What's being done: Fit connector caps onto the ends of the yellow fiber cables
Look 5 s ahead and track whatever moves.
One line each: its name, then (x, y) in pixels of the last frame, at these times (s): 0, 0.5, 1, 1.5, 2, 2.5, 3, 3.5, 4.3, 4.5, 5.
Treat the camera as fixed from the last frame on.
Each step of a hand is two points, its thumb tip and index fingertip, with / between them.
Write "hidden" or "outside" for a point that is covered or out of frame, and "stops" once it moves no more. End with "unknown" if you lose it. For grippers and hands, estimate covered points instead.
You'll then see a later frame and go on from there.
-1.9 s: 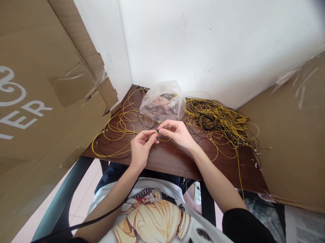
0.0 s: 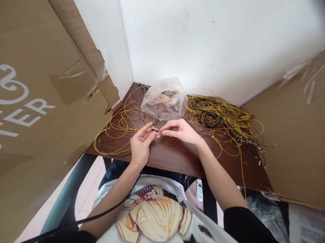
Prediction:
yellow fiber cable: (165, 134) (163, 133) (161, 130) (170, 125) (170, 127) (171, 128) (169, 128) (166, 132) stops
left hand: (157, 133)/(152, 123) (158, 133)/(154, 125) (154, 131)/(149, 124) (151, 130)/(145, 124) (151, 130)/(144, 123) (152, 131)/(144, 124) (153, 131)/(147, 125) (155, 132)/(149, 127) (155, 132)/(150, 129) (155, 133)/(150, 129) (152, 131)/(151, 129)
right hand: (162, 133)/(159, 132) (161, 133)/(161, 135) (166, 132)/(169, 134) (187, 122)/(192, 125) (188, 126)/(193, 129) (188, 126)/(192, 130) (178, 116)/(177, 116) (160, 132)/(159, 133) (160, 133)/(160, 134) (159, 134)/(158, 136) (160, 132)/(160, 134)

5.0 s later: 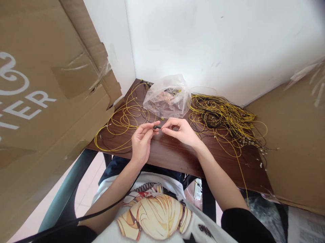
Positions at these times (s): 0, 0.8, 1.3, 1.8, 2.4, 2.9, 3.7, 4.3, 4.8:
yellow fiber cable: (168, 130) (167, 130) (167, 132) (167, 140) (169, 138) (170, 137) (167, 132) stops
black connector with yellow cap: (157, 127) (158, 126) (159, 127) (160, 130) (165, 128) (166, 126) (160, 128) stops

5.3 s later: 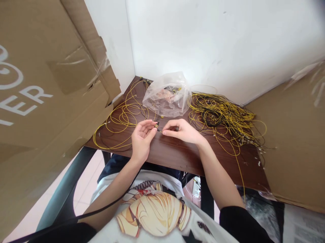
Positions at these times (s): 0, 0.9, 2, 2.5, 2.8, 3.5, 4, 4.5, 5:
yellow fiber cable: (167, 134) (167, 134) (173, 131) (174, 133) (173, 133) (172, 131) (179, 131) stops
black connector with yellow cap: (158, 130) (160, 127) (168, 124) (169, 126) (169, 127) (166, 126) (169, 127) stops
black connector with yellow cap: hidden hidden hidden hidden (143, 79) (170, 82) (181, 111) (180, 114) (178, 115)
left hand: (158, 129)/(152, 122) (160, 131)/(156, 125) (146, 84)/(152, 83) (145, 82)/(142, 78) (146, 83)/(142, 80) (160, 84)/(163, 86) (171, 120)/(179, 113) (170, 121)/(175, 115) (168, 120)/(172, 118)
right hand: (163, 133)/(163, 133) (164, 127)/(162, 127) (171, 122)/(170, 123) (174, 123)/(172, 126) (173, 123)/(171, 127) (170, 118)/(168, 121) (185, 116)/(182, 109) (180, 120)/(182, 112) (180, 120)/(179, 112)

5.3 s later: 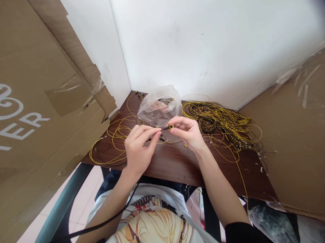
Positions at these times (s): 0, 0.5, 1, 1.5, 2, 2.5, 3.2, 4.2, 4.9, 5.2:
black connector with yellow cap: (168, 128) (168, 128) (167, 128) (162, 130) (159, 130) (158, 132) (160, 128) (156, 125) stops
left hand: (159, 133)/(162, 132) (159, 134)/(162, 133) (159, 133)/(162, 132) (161, 133)/(162, 132) (159, 134)/(158, 133) (160, 133)/(160, 133) (160, 131)/(160, 128) (162, 130)/(157, 123) (154, 126)/(151, 124) (153, 129)/(152, 124)
right hand: (170, 132)/(169, 125) (169, 131)/(169, 125) (169, 131)/(168, 125) (163, 135)/(162, 130) (161, 133)/(160, 130) (160, 132)/(161, 131) (170, 129)/(168, 129) (160, 136)/(161, 130) (162, 129)/(163, 132) (162, 130)/(163, 131)

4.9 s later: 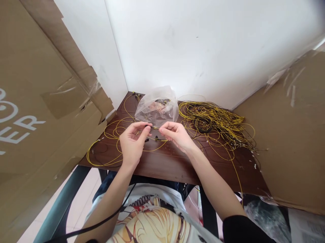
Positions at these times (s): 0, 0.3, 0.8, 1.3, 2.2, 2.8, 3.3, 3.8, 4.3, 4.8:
yellow fiber cable: (164, 144) (164, 144) (164, 144) (164, 144) (164, 144) (164, 144) (164, 144) (164, 144) (169, 152) (167, 155)
black connector with yellow cap: (157, 138) (157, 138) (157, 138) (157, 138) (157, 138) (157, 138) (157, 138) (158, 141) (155, 136) (152, 133)
black connector with yellow cap: (153, 127) (153, 128) (153, 131) (154, 135) (154, 130) (154, 132) hidden hidden hidden hidden
left hand: (151, 127)/(149, 125) (151, 130)/(149, 124) (153, 135)/(153, 135) (155, 136)/(155, 137) (153, 135)/(150, 128) (152, 137)/(150, 133) (141, 135)/(145, 134) (156, 139)/(161, 136) (155, 137)/(158, 136) (149, 134)/(150, 133)
right hand: (160, 130)/(161, 132) (159, 131)/(160, 132) (155, 136)/(157, 137) (155, 138)/(155, 137) (158, 135)/(159, 136) (155, 135)/(157, 137) (182, 126)/(183, 128) (170, 135)/(172, 136) (163, 132)/(165, 134) (159, 138)/(160, 139)

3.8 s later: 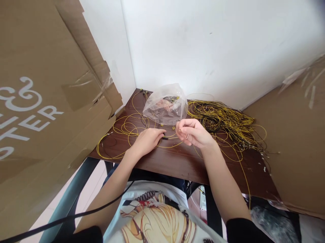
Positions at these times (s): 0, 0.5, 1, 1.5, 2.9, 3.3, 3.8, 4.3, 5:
yellow fiber cable: (177, 144) (178, 148) (177, 150) (178, 150) (179, 149) (181, 133) (210, 103) (225, 115) (198, 143)
black connector with yellow cap: (165, 138) (163, 132) (161, 129) (161, 127) (165, 125) hidden hidden hidden hidden
left hand: (163, 135)/(168, 133) (162, 134)/(165, 132) (157, 130)/(158, 129) (159, 129)/(158, 128) (154, 129)/(152, 127) (161, 122)/(164, 129) (170, 144)/(168, 153) (148, 129)/(151, 138) (168, 118)/(174, 128)
right hand: (180, 131)/(181, 133) (171, 129)/(172, 130) (167, 134)/(168, 135) (167, 134)/(169, 134) (173, 128)/(173, 129) (197, 92)/(193, 98) (311, 14)/(259, 69) unknown

